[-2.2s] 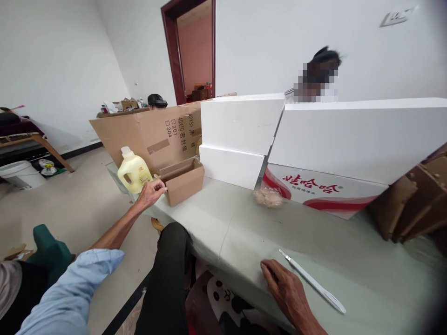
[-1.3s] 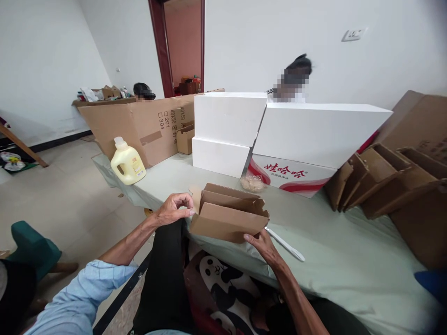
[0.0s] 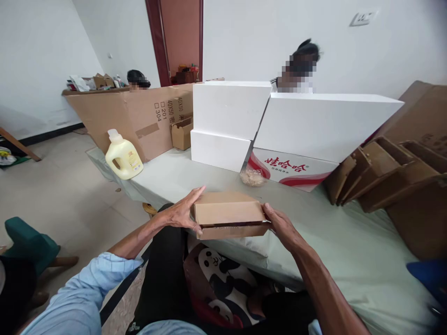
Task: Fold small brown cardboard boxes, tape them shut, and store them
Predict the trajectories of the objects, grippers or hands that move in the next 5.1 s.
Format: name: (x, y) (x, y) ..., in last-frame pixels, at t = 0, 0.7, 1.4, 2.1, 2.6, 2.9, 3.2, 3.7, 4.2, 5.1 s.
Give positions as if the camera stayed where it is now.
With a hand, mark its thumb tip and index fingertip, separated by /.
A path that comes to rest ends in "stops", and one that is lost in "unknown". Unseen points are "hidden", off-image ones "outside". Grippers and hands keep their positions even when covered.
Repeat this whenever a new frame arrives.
crumpled ball of tape: (252, 177) (252, 177) (252, 177) (252, 177) (252, 177) (252, 177) (252, 177) (254, 181) (245, 183) (251, 186)
strip of clear tape: hidden (227, 197) (229, 200) (242, 230) (273, 210) (290, 205) (289, 201) (268, 182) (267, 184) (259, 185)
left hand: (202, 232)/(205, 185) (206, 188)/(202, 192) (208, 194)/(213, 186) (200, 220)/(219, 198) (205, 215)/(220, 187) (246, 172)/(242, 169) (256, 176)/(247, 174) (256, 182)/(251, 175) (240, 189)/(252, 180) (248, 187)/(246, 188)
right hand: (264, 203)/(249, 208) (257, 200)/(252, 198) (233, 203)/(232, 207) (257, 230)/(248, 229) (287, 204)/(280, 209) (303, 196)/(295, 202) (297, 199)/(290, 205) (270, 178)/(273, 182) (270, 180)/(273, 185) (261, 182)/(263, 185)

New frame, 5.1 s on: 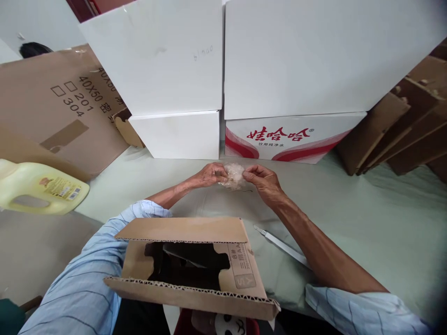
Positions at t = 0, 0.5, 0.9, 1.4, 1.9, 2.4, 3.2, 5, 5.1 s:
crumpled ball of tape: (233, 176) (232, 174) (232, 175) (232, 176) (232, 175) (233, 175) (234, 179) (219, 169) (219, 169)
left hand: (228, 180)/(226, 181) (226, 181)/(226, 181) (235, 191)/(225, 179) (225, 194)/(226, 179) (225, 187)/(224, 179) (235, 187)/(225, 179) (235, 189)/(234, 174) (155, 192)/(164, 176) (124, 219)/(139, 197)
right hand: (241, 172)/(248, 173) (230, 181)/(234, 182) (233, 179)/(235, 182) (236, 180)/(241, 182) (231, 182)/(237, 186) (233, 180)/(235, 183) (236, 174)/(239, 179) (240, 180)/(243, 184) (251, 196)/(248, 194)

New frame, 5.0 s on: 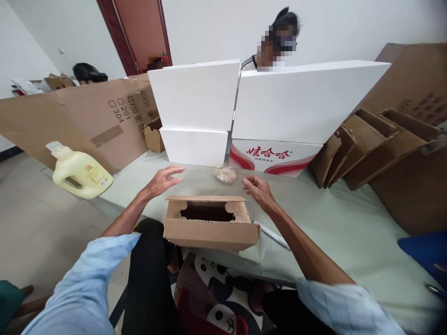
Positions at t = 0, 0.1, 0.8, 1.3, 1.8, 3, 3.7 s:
small brown cardboard box: (210, 222) (210, 222) (207, 239) (210, 237) (222, 234) outside outside
left hand: (183, 181)/(187, 172) (168, 193)/(175, 182) (174, 221)/(190, 227) (168, 244)/(184, 224) (177, 233)/(165, 219) (172, 202)/(169, 192) (166, 211)/(163, 205)
right hand: (243, 180)/(243, 184) (250, 188)/(247, 190) (237, 249)/(234, 237) (244, 254)/(244, 237) (262, 245)/(269, 227) outside (439, 212)/(428, 224)

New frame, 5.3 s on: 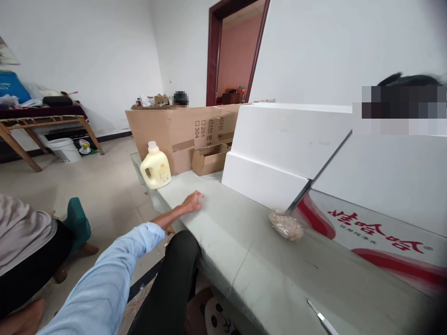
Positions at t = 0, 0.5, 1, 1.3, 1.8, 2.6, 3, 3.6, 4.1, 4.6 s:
small brown cardboard box: (209, 159) (211, 161) (201, 188) (231, 239) (260, 295) (251, 270) (251, 277) (252, 282) (254, 285) (249, 273)
white utility knife: (324, 320) (324, 320) (324, 320) (324, 320) (324, 320) (340, 334) outside (279, 311) (282, 302) (297, 321)
left hand: (207, 202)/(206, 197) (211, 164)/(208, 159) (186, 196)/(187, 199) (200, 229)/(197, 230) (226, 245)/(222, 244) (207, 286)/(215, 229) (207, 292)/(212, 239) (207, 299)/(219, 249) (208, 303)/(222, 253) (204, 285)/(217, 243)

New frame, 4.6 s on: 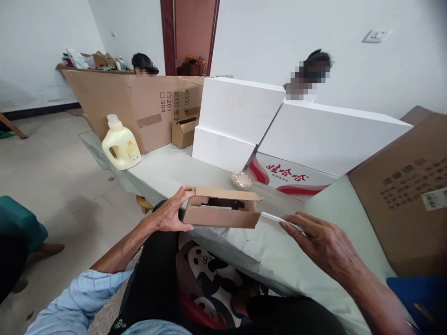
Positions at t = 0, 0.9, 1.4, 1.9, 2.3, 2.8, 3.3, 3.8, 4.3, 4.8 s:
white utility knife: (249, 220) (265, 232) (238, 251) (232, 261) (228, 268) (226, 268) (225, 266) (234, 267) (228, 264) (261, 250)
left hand: (192, 225)/(198, 195) (206, 202)/(207, 182) (223, 240)/(223, 243) (219, 251)/(215, 252) (221, 253)/(217, 252) (222, 251)/(217, 252) (216, 248)/(215, 250) (202, 256)/(201, 262) (218, 260)/(221, 243) (187, 187)/(190, 191)

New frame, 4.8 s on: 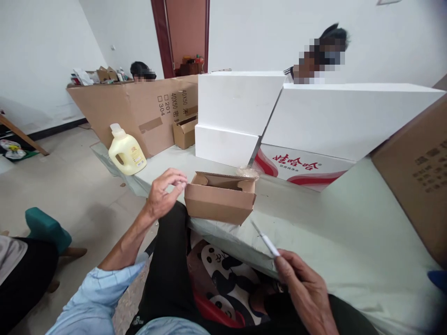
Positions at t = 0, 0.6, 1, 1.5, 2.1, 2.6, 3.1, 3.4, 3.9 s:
small brown cardboard box: (220, 198) (223, 200) (224, 201) (229, 199) (236, 215) (233, 218) (231, 195) (229, 203) (264, 212)
white utility knife: (270, 246) (285, 242) stops
left hand: (188, 186)/(191, 189) (193, 190)/(211, 189) (194, 197)/(219, 191) (195, 218)/(197, 192) (199, 227)/(195, 204) (204, 214)/(194, 195) (215, 180)/(200, 166) (219, 177)/(206, 158) (229, 196)/(223, 184)
right hand: (275, 256)/(272, 257) (275, 215)/(274, 207) (235, 215)/(236, 195) (258, 214)/(264, 207) (257, 241)/(260, 240) (267, 239)/(266, 243) (258, 210)/(258, 202) (257, 226)/(257, 230) (302, 249)/(300, 262)

